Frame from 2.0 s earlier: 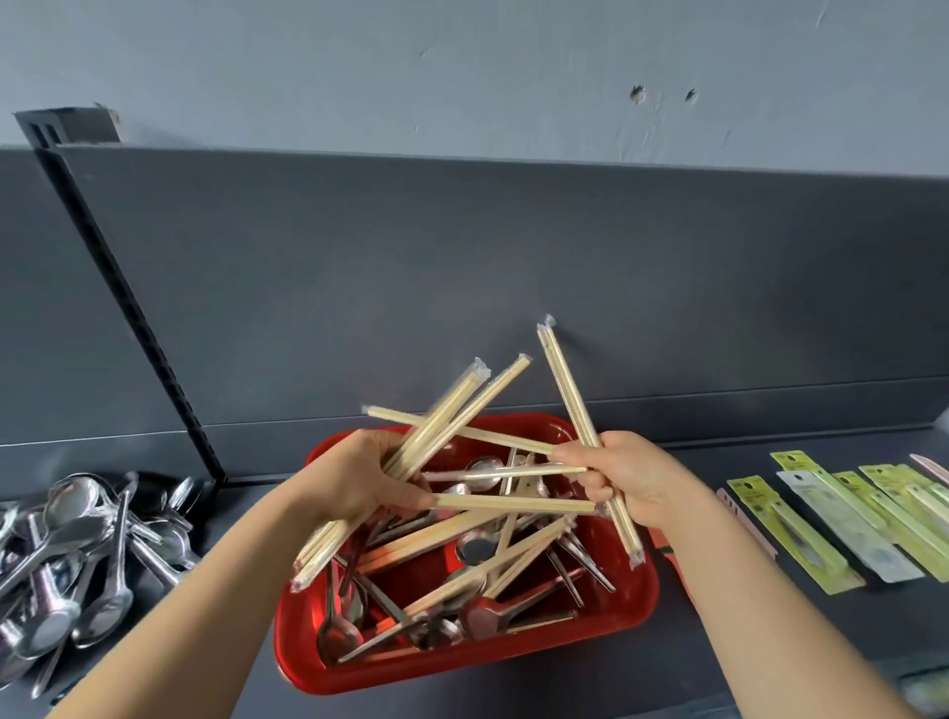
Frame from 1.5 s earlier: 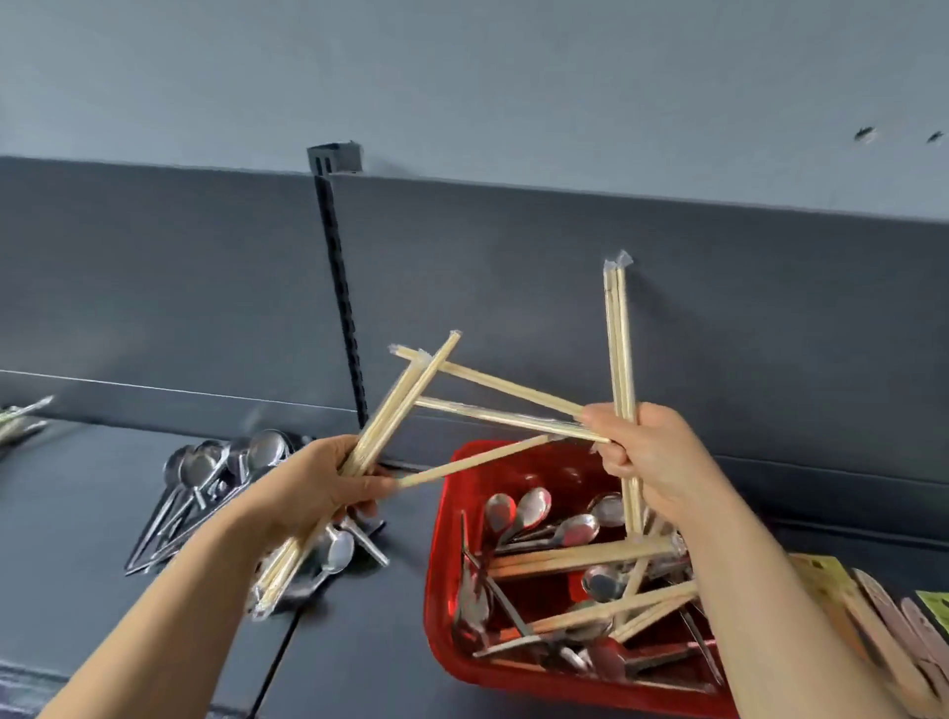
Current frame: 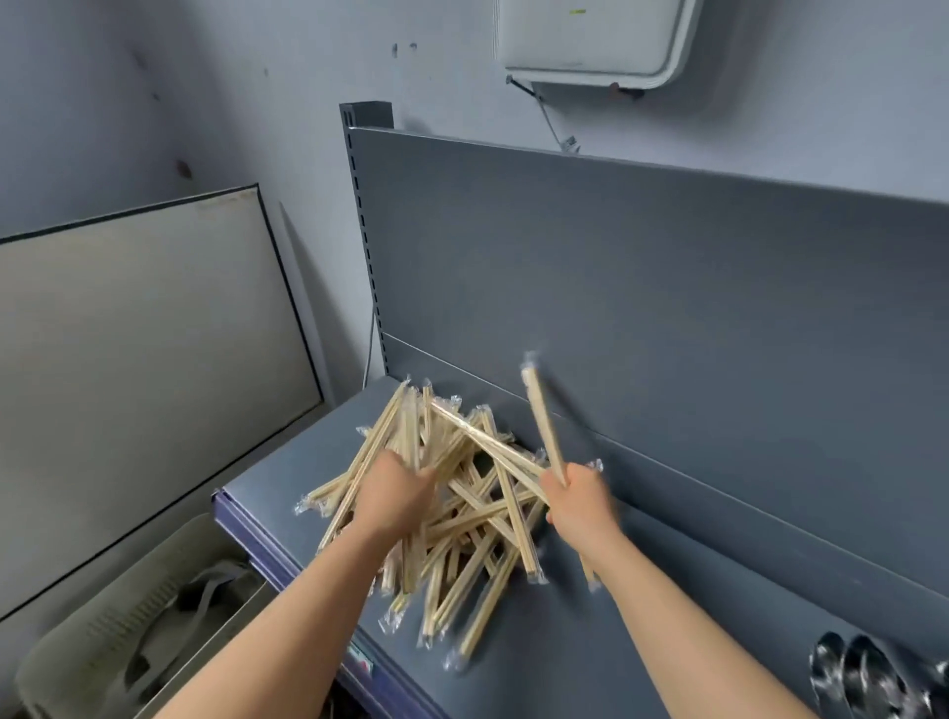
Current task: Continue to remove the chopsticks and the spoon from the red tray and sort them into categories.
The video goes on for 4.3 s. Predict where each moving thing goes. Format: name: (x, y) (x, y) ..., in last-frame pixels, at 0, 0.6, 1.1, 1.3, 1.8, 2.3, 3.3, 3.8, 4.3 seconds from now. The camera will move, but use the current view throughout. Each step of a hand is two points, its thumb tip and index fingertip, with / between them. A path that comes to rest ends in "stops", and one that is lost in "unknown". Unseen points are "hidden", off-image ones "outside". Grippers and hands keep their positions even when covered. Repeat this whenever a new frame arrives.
bunch of wrapped chopsticks: (411, 463) (447, 474) hidden hidden hidden hidden hidden hidden hidden
bunch of wrapped chopsticks: (552, 463) (514, 467) (509, 467) (509, 467) hidden hidden hidden hidden hidden
left hand: (427, 464)/(409, 472) (476, 447)/(463, 439) (519, 498)/(520, 489) (606, 603)/(609, 597) outside unknown
right hand: (548, 470)/(546, 493) (557, 472)/(556, 495) (693, 641)/(679, 631) outside unknown

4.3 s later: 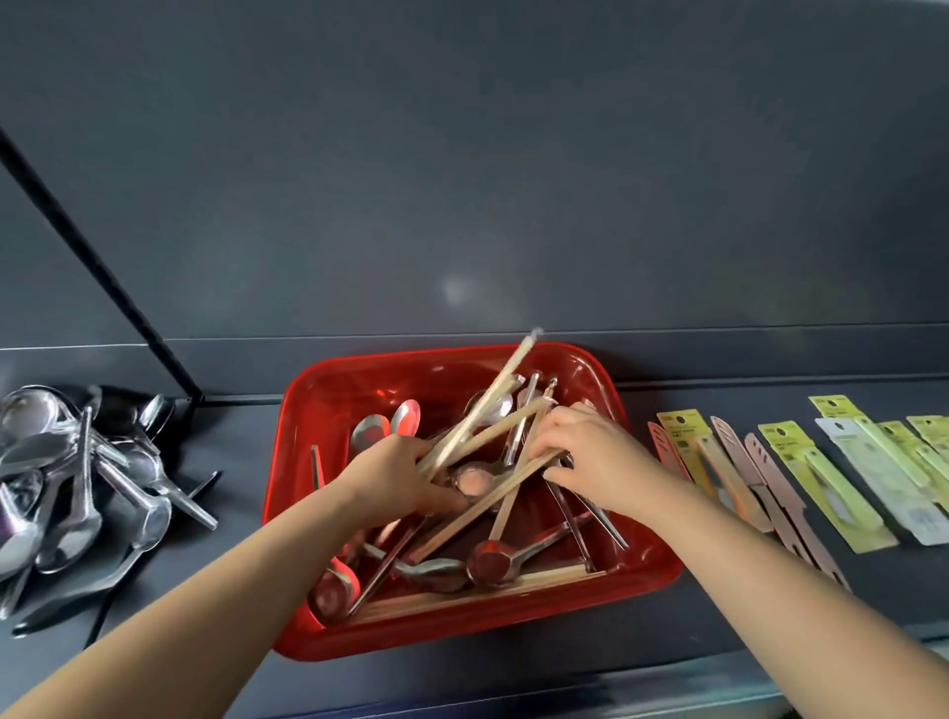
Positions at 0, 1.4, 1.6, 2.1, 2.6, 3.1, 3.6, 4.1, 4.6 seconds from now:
bunch of wrapped chopsticks: (449, 442) (437, 425) (426, 423) (416, 428) (396, 385) (340, 363) outside outside outside
bunch of wrapped chopsticks: (489, 501) (529, 453) (525, 509) (520, 552) (510, 498) (496, 409) (72, 446) outside outside
left hand: (467, 506)/(437, 488) (441, 451)/(438, 461) (428, 452)/(417, 466) (412, 460)/(412, 462) (401, 409)/(392, 435) (349, 397)/(349, 429) outside outside outside
right hand: (540, 470)/(525, 464) (542, 445)/(556, 471) (543, 535)/(536, 527) (539, 588)/(523, 578) (534, 497)/(524, 502) (504, 410)/(503, 427) (190, 418)/(204, 456) outside outside

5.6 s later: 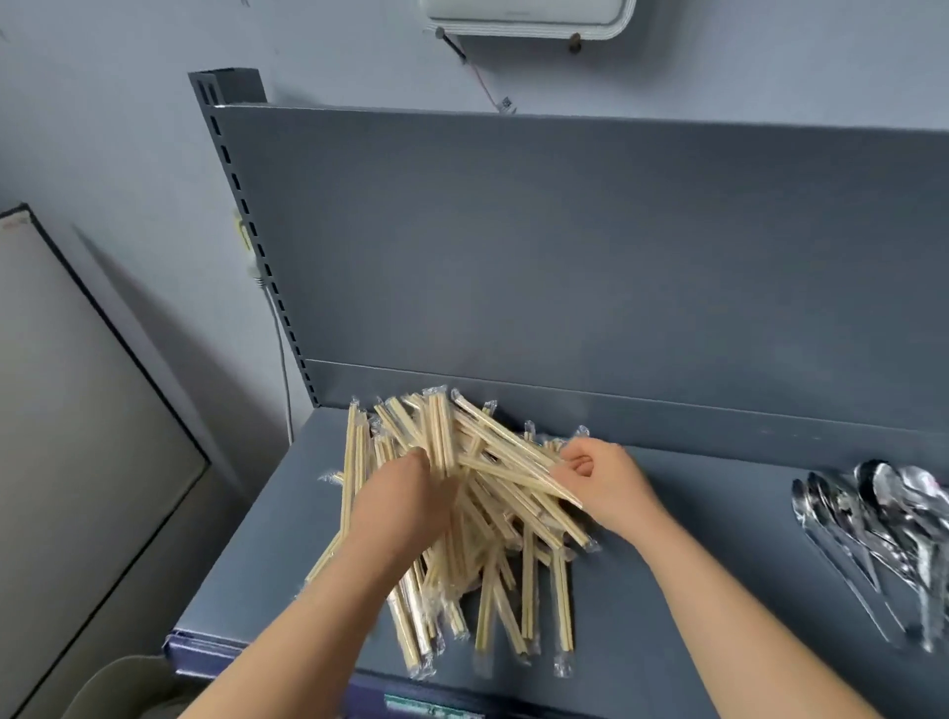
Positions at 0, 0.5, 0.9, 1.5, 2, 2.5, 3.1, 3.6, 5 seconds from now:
bunch of wrapped chopsticks: (522, 463) (550, 459) hidden hidden hidden hidden hidden hidden hidden
left hand: (450, 466)/(426, 480) (632, 524)/(628, 513) outside outside outside outside outside outside outside
right hand: (550, 467)/(557, 459) (876, 596)/(869, 578) outside outside outside outside outside outside outside

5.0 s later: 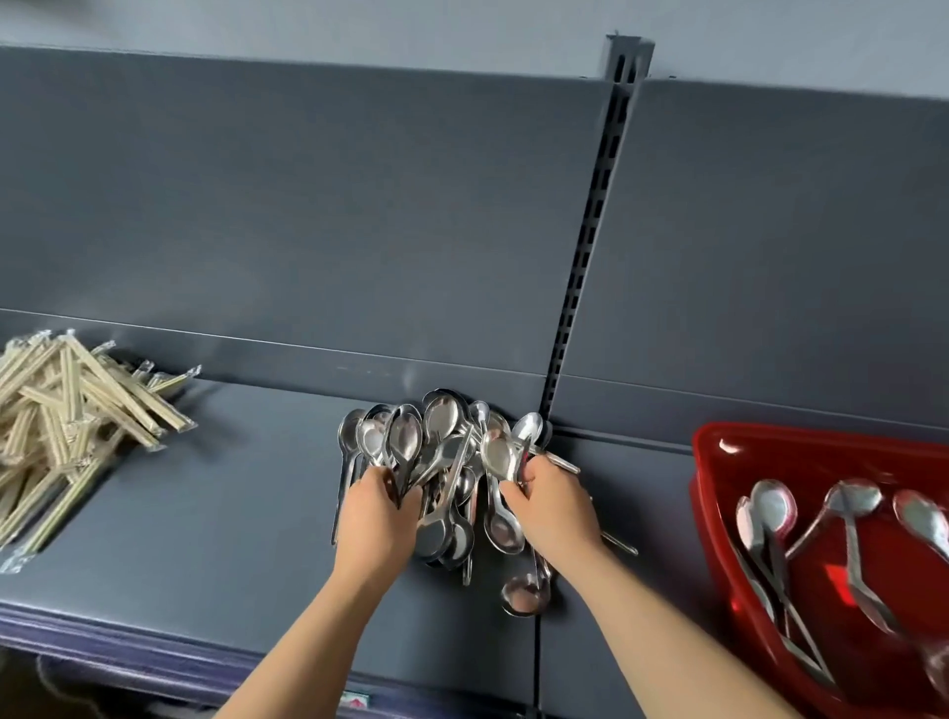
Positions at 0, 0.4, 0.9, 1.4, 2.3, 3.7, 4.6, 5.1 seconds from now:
bunch of metal spoons: (393, 452) (403, 455) (447, 465) hidden hidden hidden hidden hidden
bunch of metal spoons: (512, 471) (535, 487) (560, 491) hidden hidden hidden hidden hidden
bunch of metal spoons: (771, 549) (771, 549) (771, 549) (753, 537) (776, 538) (650, 414) (417, 446) (403, 454)
bunch of metal spoons: (927, 526) (927, 526) (927, 526) outside (936, 585) (755, 422) (525, 467) (509, 457)
left hand: (409, 488)/(398, 501) (459, 476)/(442, 448) (767, 477)/(757, 464) (738, 506)/(736, 505) (786, 526)/(780, 528) (684, 421)/(674, 437) (425, 440)/(409, 461) (426, 442)/(401, 416)
right hand: (506, 479)/(522, 491) (571, 465)/(574, 463) outside (935, 575)/(936, 555) outside/(942, 610) (780, 461)/(819, 472) (533, 461)/(532, 481) (550, 466)/(552, 474)

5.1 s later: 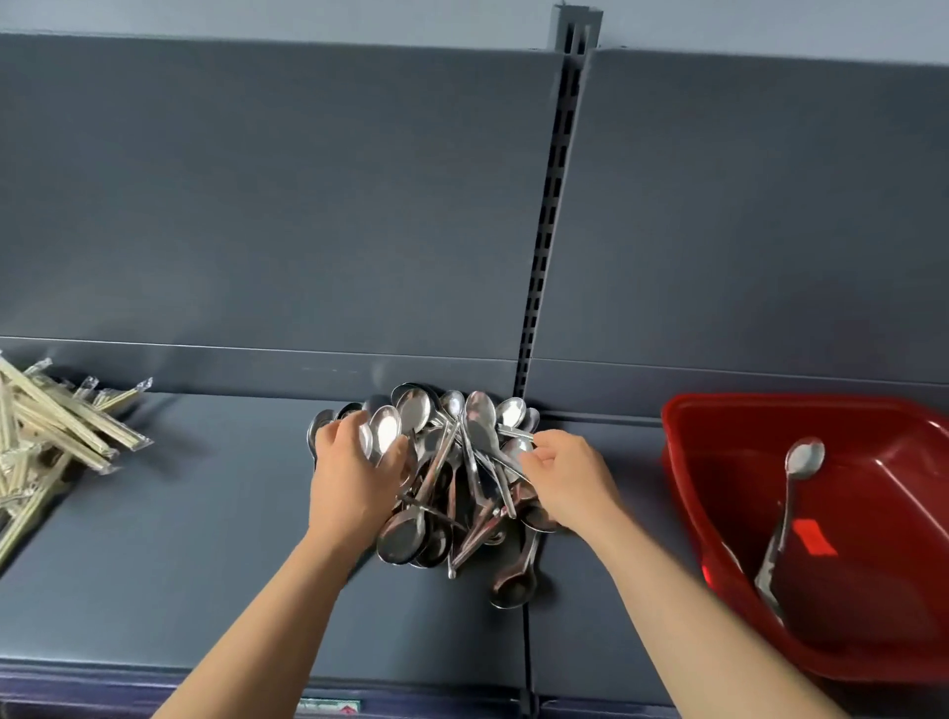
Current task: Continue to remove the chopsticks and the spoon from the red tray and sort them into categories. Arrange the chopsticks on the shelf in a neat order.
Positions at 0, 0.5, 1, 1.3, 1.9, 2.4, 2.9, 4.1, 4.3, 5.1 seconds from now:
bunch of metal spoons: (378, 452) (357, 480) (357, 480) (357, 480) (357, 480) hidden hidden hidden hidden hidden
pair of metal spoons: (764, 578) (764, 578) (764, 578) (761, 560) (792, 549) (552, 439) (411, 455) hidden hidden hidden
metal spoon: (793, 486) (793, 486) (806, 488) (831, 500) (839, 494) (634, 427) (510, 448) hidden hidden hidden
left hand: (400, 438)/(372, 413) (625, 428)/(626, 423) (737, 489)/(722, 460) (728, 525)/(706, 482) (773, 533)/(757, 528) (518, 403)/(513, 427) (417, 425)/(401, 434) outside outside outside
right hand: (527, 451)/(530, 458) (791, 447)/(779, 433) (794, 499)/(782, 496) (818, 516)/(823, 506) (840, 506)/(846, 507) (640, 435)/(639, 438) (515, 469)/(527, 465) (157, 415)/(144, 435) (63, 405)/(101, 437) (66, 426)/(45, 434)

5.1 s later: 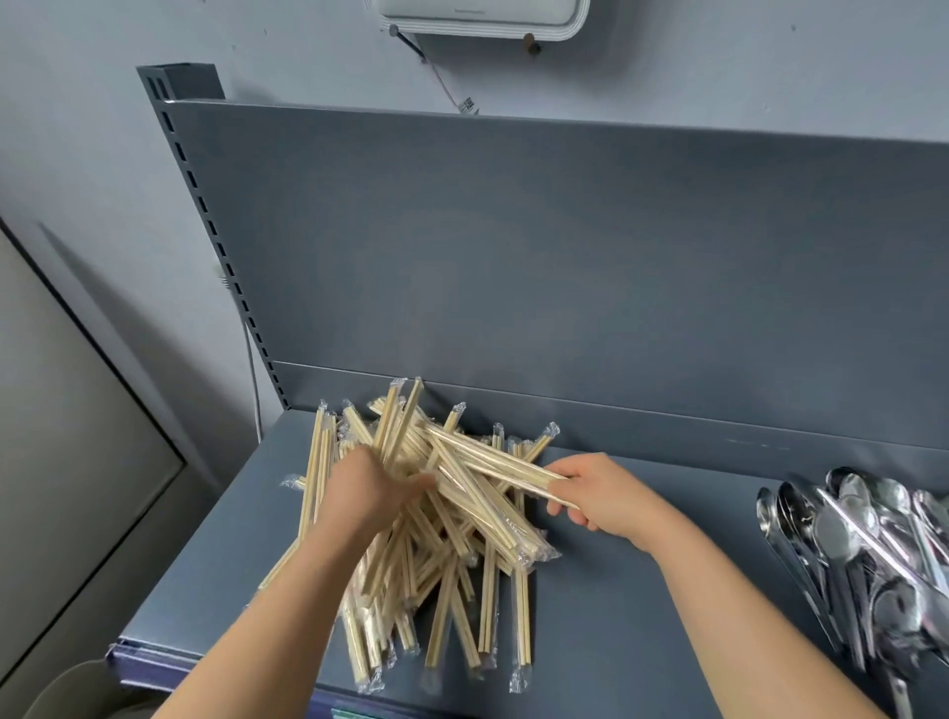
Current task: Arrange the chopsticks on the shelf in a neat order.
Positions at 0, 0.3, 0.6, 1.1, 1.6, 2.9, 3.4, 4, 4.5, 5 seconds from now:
bundle of wrapped chopsticks: (383, 471) (386, 470) (386, 482) (386, 487) (384, 464) (696, 488) (714, 516) (676, 569) (645, 607) (656, 621)
small bunch of wrapped chopsticks: (512, 467) (536, 459) (524, 474) (526, 462) (584, 434) hidden hidden hidden hidden hidden
left hand: (434, 472)/(393, 484) (410, 487)/(392, 491) (436, 498)/(394, 506) (421, 501)/(396, 507) (416, 462)/(407, 476) (734, 542)/(708, 525) (754, 552)/(727, 538) (736, 579)/(676, 555) (706, 582)/(627, 529) (554, 464)/(514, 452)
right hand: (557, 488)/(531, 493) (586, 478)/(576, 494) (517, 525)/(538, 521) (549, 501)/(562, 511) (606, 461)/(617, 485) (704, 449)/(697, 429) (717, 476)/(698, 437) (664, 460)/(663, 442) (619, 497)/(632, 464) (602, 459)/(600, 436)

